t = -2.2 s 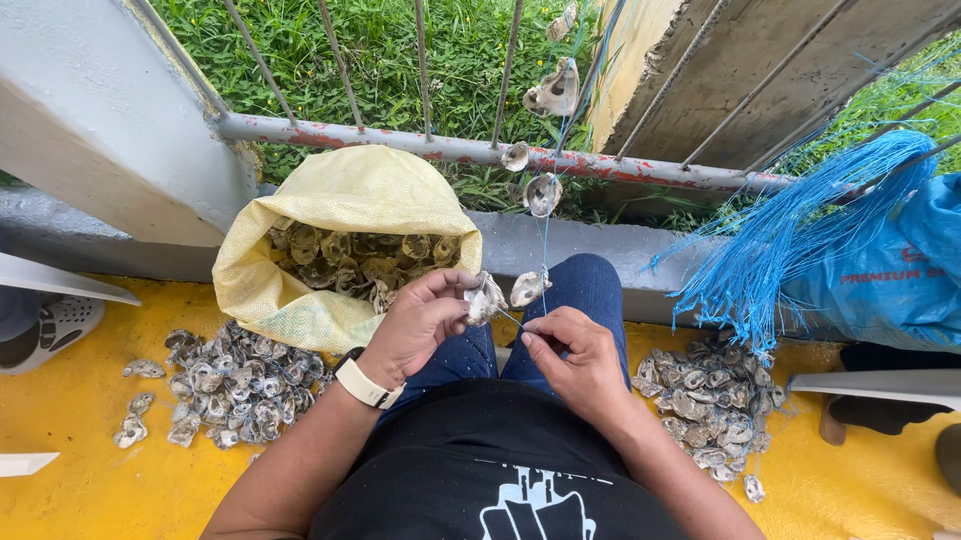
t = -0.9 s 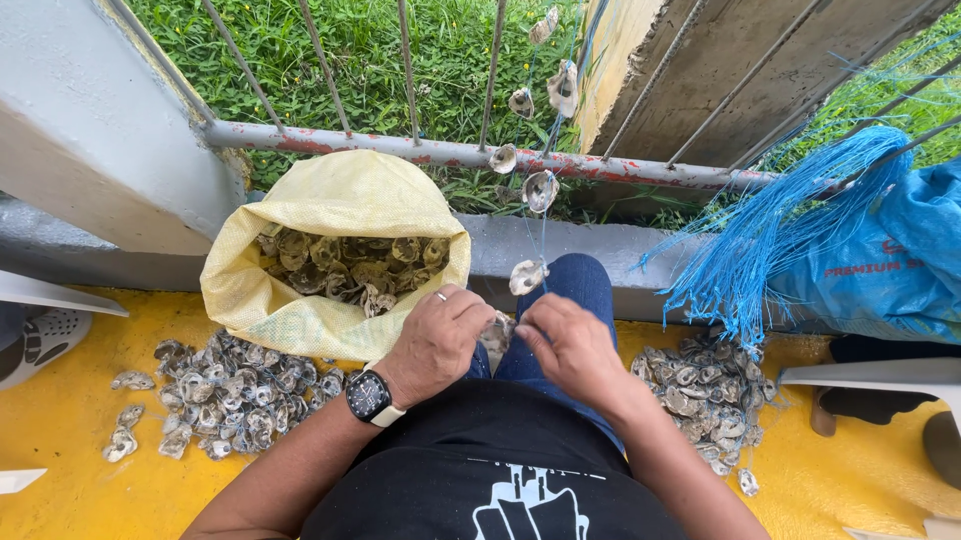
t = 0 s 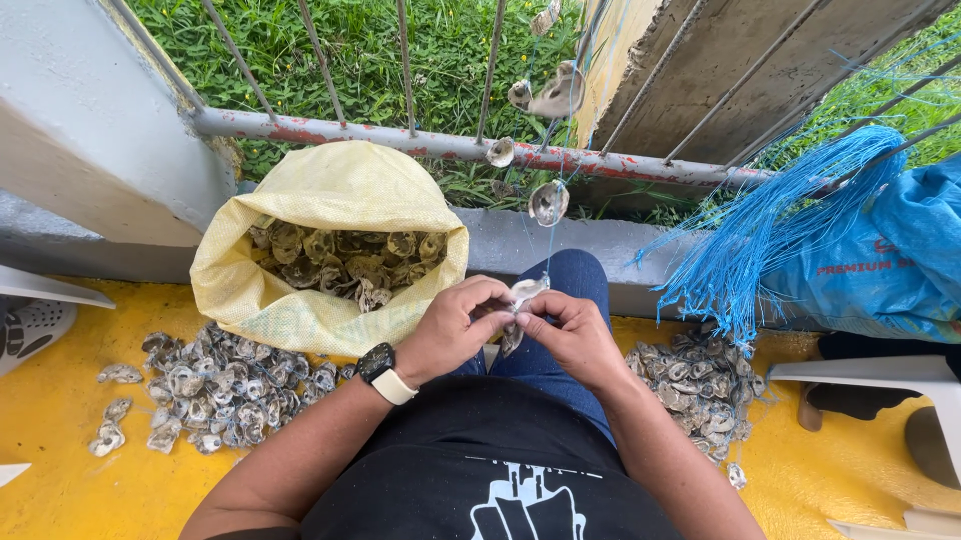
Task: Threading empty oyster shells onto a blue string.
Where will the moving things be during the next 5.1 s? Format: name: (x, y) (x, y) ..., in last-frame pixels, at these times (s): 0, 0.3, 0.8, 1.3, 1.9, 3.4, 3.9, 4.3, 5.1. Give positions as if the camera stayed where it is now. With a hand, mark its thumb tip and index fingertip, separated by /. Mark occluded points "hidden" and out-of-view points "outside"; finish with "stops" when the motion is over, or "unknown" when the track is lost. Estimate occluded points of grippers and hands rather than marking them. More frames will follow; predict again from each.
white-grey oyster shell: (510, 336) (507, 329) (511, 330) (505, 336) (500, 320) (512, 333) (508, 340) (514, 327) (511, 307)
left hand: (508, 317)/(510, 301) (506, 323)/(516, 309) (508, 320)/(513, 311) (504, 318)/(508, 313) (488, 309)/(488, 307) (513, 332)/(512, 319) (512, 314)/(508, 302) (513, 323)/(512, 318) (497, 302)/(492, 298)

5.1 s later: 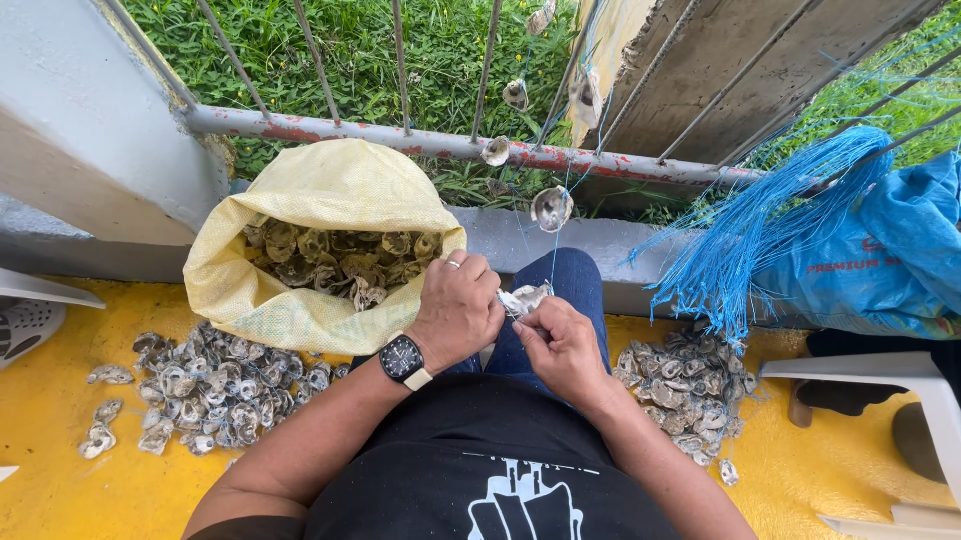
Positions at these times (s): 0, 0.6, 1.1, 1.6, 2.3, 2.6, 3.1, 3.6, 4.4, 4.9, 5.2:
blue string strung with oyster shells: (553, 207) (552, 197) (514, 96) stops
thin blue string: hidden hidden hidden hidden outside outside (651, 45) (663, 130) (565, 247) (622, 155) (659, 125)
left hand: (494, 300)/(489, 296) (521, 333)/(515, 325) (490, 287)/(487, 254) (481, 320)/(486, 292) (481, 320)/(480, 304) (480, 320)/(479, 304) (477, 315)/(479, 296) (498, 334)/(502, 318) (362, 227)/(380, 206) (352, 216)/(359, 218) (368, 233)/(370, 232)
right hand: (517, 326)/(525, 328) (521, 323)/(524, 318) (537, 280)/(552, 254) (580, 209)/(584, 190) outside outside (647, 132)/(630, 138) (699, 427)/(702, 415) (625, 355)/(620, 351) (610, 356)/(611, 344) (606, 358)/(605, 346)

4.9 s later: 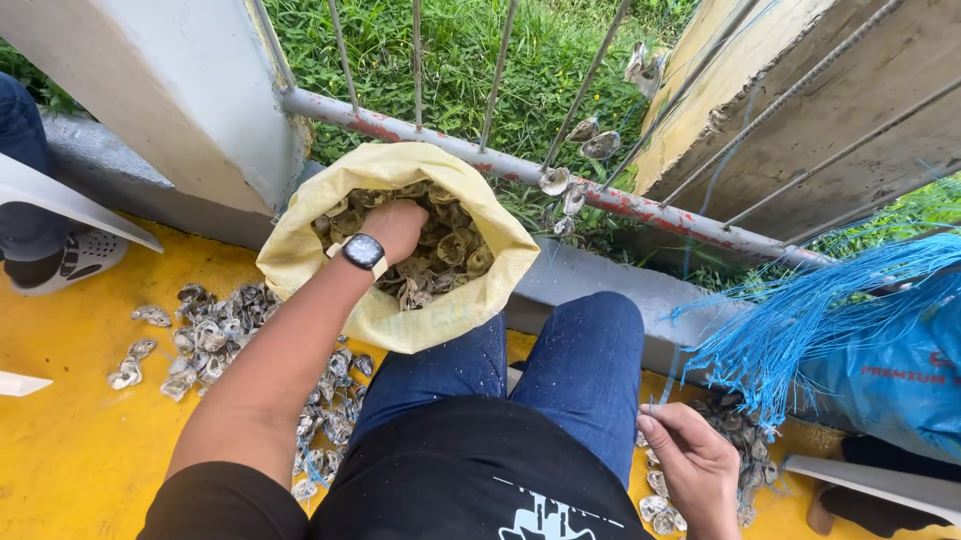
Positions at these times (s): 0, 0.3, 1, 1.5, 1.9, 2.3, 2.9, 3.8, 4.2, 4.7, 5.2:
thin blue string: (694, 225) (739, 204) (788, 208) (760, 191) (762, 177) (772, 171) (776, 181) (749, 179) (742, 179) (748, 175) (742, 164)
left hand: (407, 224)/(412, 226) (416, 242)/(418, 241) (425, 262)/(431, 246) (385, 240)/(408, 228) (421, 228)/(420, 230) (423, 239)/(425, 237) (425, 230)/(422, 229) (401, 265)/(403, 252) (349, 235)/(356, 225) (413, 243)/(415, 238) (440, 253)/(433, 242)
right hand: (642, 423)/(644, 411) (637, 425)/(638, 412) (632, 419)/(634, 404) (629, 415)/(629, 403) (624, 414)/(624, 402) (618, 410)/(619, 400) (618, 414)/(617, 406) (588, 396)/(588, 387) (586, 395)/(585, 388) (594, 398)/(592, 391) (582, 401)/(583, 394)

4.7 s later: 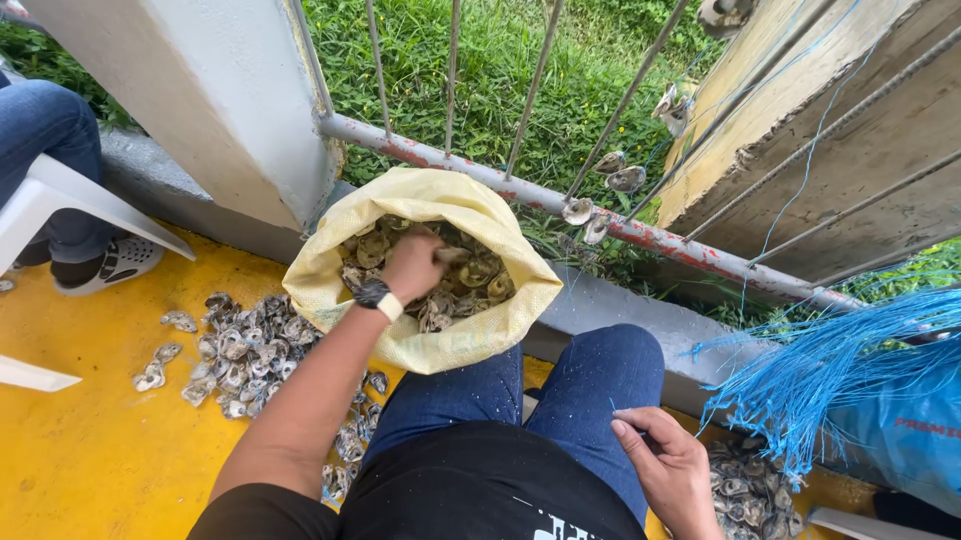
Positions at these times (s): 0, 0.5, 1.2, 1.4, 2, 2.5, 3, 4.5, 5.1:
thin blue string: (781, 214) (775, 204) (770, 209) (769, 201) (773, 210) (747, 218) (756, 216) (765, 205) (762, 214)
pale oval oyster shell: hidden hidden hidden hidden hidden (458, 291) (400, 291) hidden hidden
left hand: (443, 263)/(445, 259) (468, 274)/(461, 263) (440, 245)/(447, 236) (488, 258)/(487, 226) (472, 242)/(477, 218) (448, 272)/(450, 273) (416, 268)/(406, 273) (469, 247)/(473, 227) (386, 213)/(384, 232)

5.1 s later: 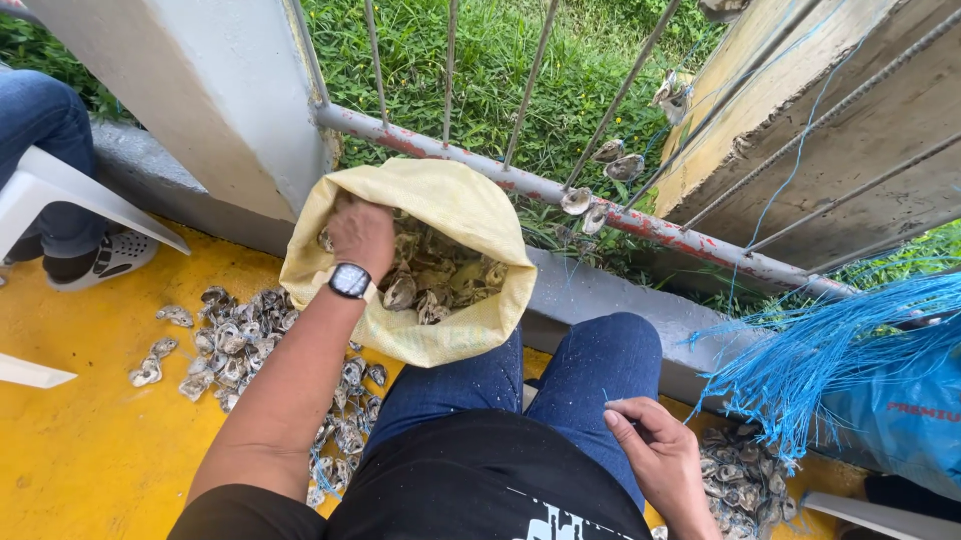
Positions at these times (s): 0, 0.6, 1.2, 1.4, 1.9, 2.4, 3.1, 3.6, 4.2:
thin blue string: (767, 204) (780, 207) (764, 208) (771, 208) (772, 207) (775, 207) (760, 222) (750, 281) (599, 299)
mottled grey oyster shell: hidden hidden hidden hidden hidden hidden (477, 282) (535, 347) (557, 374)
left hand: (386, 204)/(384, 224) (474, 229)/(479, 198) (410, 217)/(407, 213) (382, 213)/(377, 233) (487, 229)/(490, 204) (497, 243)/(499, 216) (467, 277)/(469, 276) (518, 333)/(527, 341) (552, 357)/(561, 335)
right hand: (609, 418)/(606, 411) (614, 418)/(612, 410) (614, 419)/(611, 411) (611, 419)/(609, 412) (609, 421)/(607, 413) (607, 422)/(605, 416) (602, 412)/(600, 403) (564, 375)/(559, 361) (571, 378)/(563, 368)

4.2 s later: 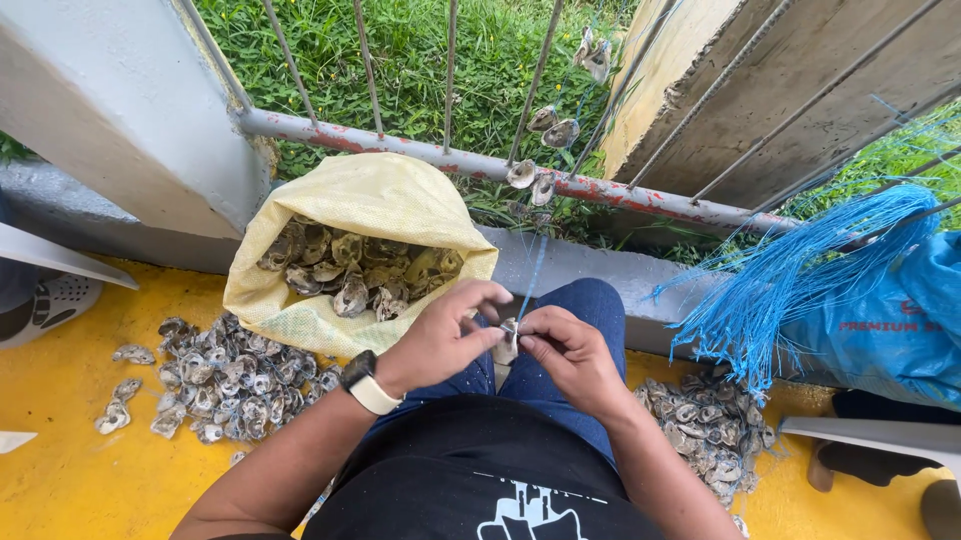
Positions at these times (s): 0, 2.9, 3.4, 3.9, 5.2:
thin blue string: (539, 262) hidden hidden hidden outside
mottled grey oyster shell: (508, 342) outside outside outside outside
left hand: (498, 326)/(505, 303) outside outside outside outside

